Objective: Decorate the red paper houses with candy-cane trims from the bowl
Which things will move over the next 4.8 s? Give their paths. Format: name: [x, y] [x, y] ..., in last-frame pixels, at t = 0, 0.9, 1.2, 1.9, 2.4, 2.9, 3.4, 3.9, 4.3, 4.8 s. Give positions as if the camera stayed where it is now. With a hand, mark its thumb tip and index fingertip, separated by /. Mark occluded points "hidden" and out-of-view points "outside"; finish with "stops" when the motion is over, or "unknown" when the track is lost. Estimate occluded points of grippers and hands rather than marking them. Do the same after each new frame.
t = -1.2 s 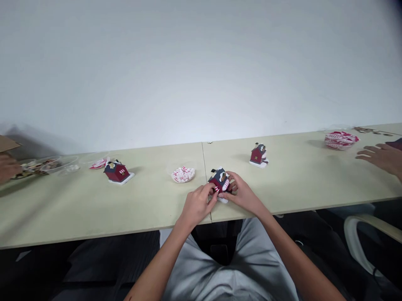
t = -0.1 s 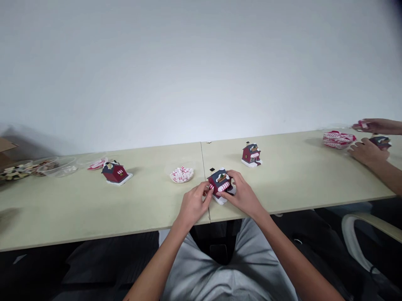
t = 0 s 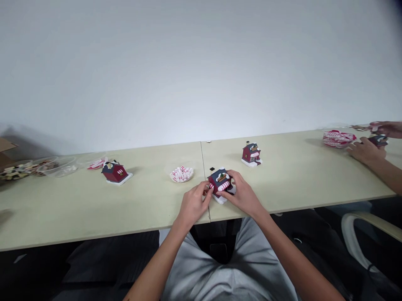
red paper house: [220, 184] [210, 198] [110, 201] [77, 188] stops
red paper house: [251, 154] [251, 154] [251, 154] [245, 157] [239, 170] [247, 174] [248, 173] [247, 172] [247, 171] [253, 174]
small candy-cane trim: [211, 186] [214, 204] [120, 199] [102, 192] [86, 186] stops
left hand: [211, 190]/[212, 186] [214, 208]/[205, 178] [121, 198]/[93, 185] [118, 167]/[114, 162] [181, 171]/[183, 169] [180, 172]/[184, 171] [181, 173]/[182, 174] [211, 160]/[212, 161] [233, 170]/[232, 174] [238, 175]/[233, 177]
right hand: [219, 192]/[224, 174] [221, 210]/[215, 180] [254, 159]/[265, 144] [242, 160]/[249, 143] [233, 177]/[243, 154] [236, 179]/[245, 158] [236, 179]/[245, 158] [235, 180]/[246, 157] [236, 181]/[242, 158] [238, 180]/[242, 159]

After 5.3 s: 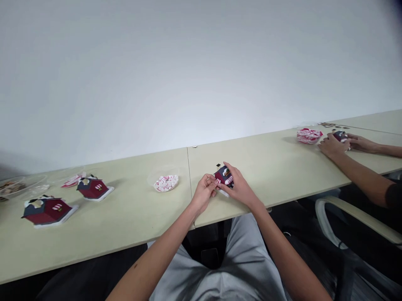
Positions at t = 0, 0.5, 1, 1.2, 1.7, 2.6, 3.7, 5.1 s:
red paper house: [224, 178] [225, 181] [223, 191] [223, 192] [222, 190] [221, 189] [222, 190] [188, 208]
small candy-cane trim: [217, 182] [218, 184] [231, 195] [230, 196] [229, 194] [229, 194] [228, 194] [199, 209]
left hand: [220, 181]/[215, 182] [222, 182]/[215, 179] [232, 196]/[227, 172] [230, 198]/[229, 174] [229, 196]/[228, 176] [230, 195]/[223, 172] [229, 196]/[227, 176] [198, 210]/[193, 191]
right hand: [220, 184]/[223, 163] [223, 184]/[224, 164] [232, 186]/[223, 166] [233, 187]/[222, 166] [232, 182]/[220, 169] [230, 179]/[222, 174] [230, 179]/[221, 176] [225, 187]/[218, 178]

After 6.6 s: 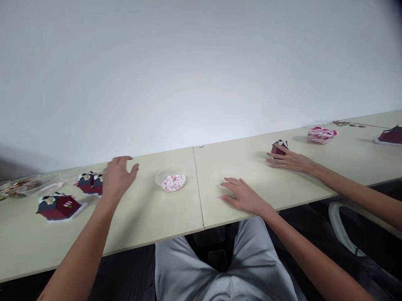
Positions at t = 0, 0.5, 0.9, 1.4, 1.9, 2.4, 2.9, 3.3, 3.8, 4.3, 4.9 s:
red paper house: [280, 150] [276, 151] [245, 168] [226, 178] [227, 178] [225, 180] [226, 182] [227, 179] [227, 180] [226, 183] [221, 188]
small candy-cane trim: hidden hidden hidden hidden [219, 183] [219, 186] [219, 189] [218, 184] [218, 184] [218, 186] [226, 194]
left hand: [139, 166]/[134, 162] [173, 183]/[174, 183] [171, 187]/[168, 186] [184, 169]/[183, 170] [221, 183]/[222, 185] [220, 184]/[222, 186] [219, 185]/[221, 186] [220, 183]/[218, 183] [222, 183]/[215, 183] [221, 184]/[215, 185] [226, 198]/[220, 174]
right hand: [223, 195]/[221, 184] [270, 150]/[283, 141] [241, 169]/[250, 157] [226, 184]/[230, 164] [226, 185]/[229, 165] [225, 187]/[227, 167] [224, 188]/[226, 169] [224, 187]/[228, 169] [224, 188]/[228, 169] [223, 191]/[227, 171] [222, 196]/[220, 174]

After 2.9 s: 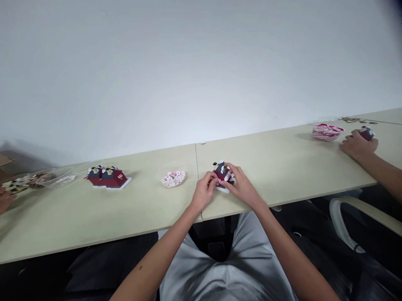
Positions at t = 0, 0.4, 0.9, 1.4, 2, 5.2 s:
red paper house: [223, 176] [224, 173] [224, 174] [223, 176] [218, 182] [60, 202]
small candy-cane trim: [217, 182] [217, 178] [216, 178] [216, 180] [222, 187] [63, 201]
left hand: [217, 179]/[219, 180] [218, 177]/[216, 177] [219, 177]/[213, 177] [219, 178]/[213, 178] [223, 191]/[218, 168] [241, 228]/[233, 235]

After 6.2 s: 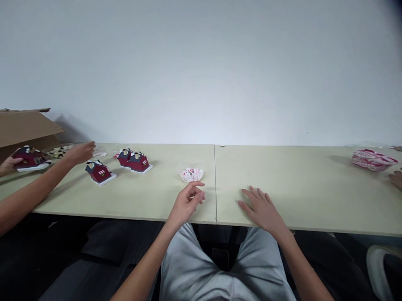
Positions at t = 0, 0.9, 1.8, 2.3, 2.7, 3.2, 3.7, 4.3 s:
red paper house: outside outside outside outside outside [269, 158] [264, 167] [262, 173]
left hand: [205, 192]/[204, 187] [204, 199]/[209, 203] [199, 197]/[199, 208] [160, 183]/[167, 192] [237, 214]/[248, 193] [193, 173]/[193, 172] [194, 167]/[190, 167] [242, 178]/[243, 179]

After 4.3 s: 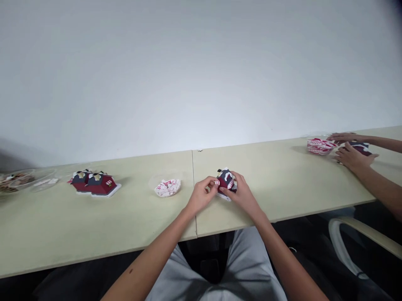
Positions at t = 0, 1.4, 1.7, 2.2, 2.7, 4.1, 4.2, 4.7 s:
left hand: [219, 184]/[220, 185] [221, 187]/[217, 190] [220, 187]/[219, 193] [221, 187]/[220, 193] [220, 186]/[219, 193] [221, 186]/[220, 194] [220, 186]/[220, 195] [221, 188]/[220, 198]

